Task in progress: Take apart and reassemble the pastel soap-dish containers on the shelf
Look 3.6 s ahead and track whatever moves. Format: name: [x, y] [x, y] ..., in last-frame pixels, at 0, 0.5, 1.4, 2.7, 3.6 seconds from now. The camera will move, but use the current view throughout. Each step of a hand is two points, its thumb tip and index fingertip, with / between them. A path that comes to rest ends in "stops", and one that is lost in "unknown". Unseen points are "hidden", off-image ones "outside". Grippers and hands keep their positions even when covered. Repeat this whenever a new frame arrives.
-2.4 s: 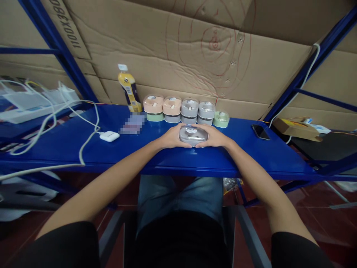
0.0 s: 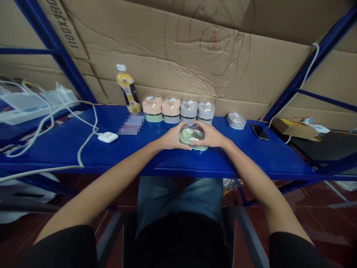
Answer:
green slotted soap dish: [192, 138] [193, 135] [189, 131] [192, 137] [223, 133]
clear soap dish lid: [192, 132] [214, 124] [212, 122] [194, 132] [223, 129]
pale scalloped soap dish base: [197, 147] [194, 144] [192, 143] [197, 146] [222, 138]
left hand: [192, 151]/[191, 123] [192, 143]/[193, 138] [188, 137]/[187, 124] [195, 149]/[189, 119] [190, 141]/[189, 126]
right hand: [191, 146]/[189, 123] [206, 131]/[209, 120] [207, 131]/[207, 118] [191, 146]/[187, 126] [220, 138]/[228, 127]

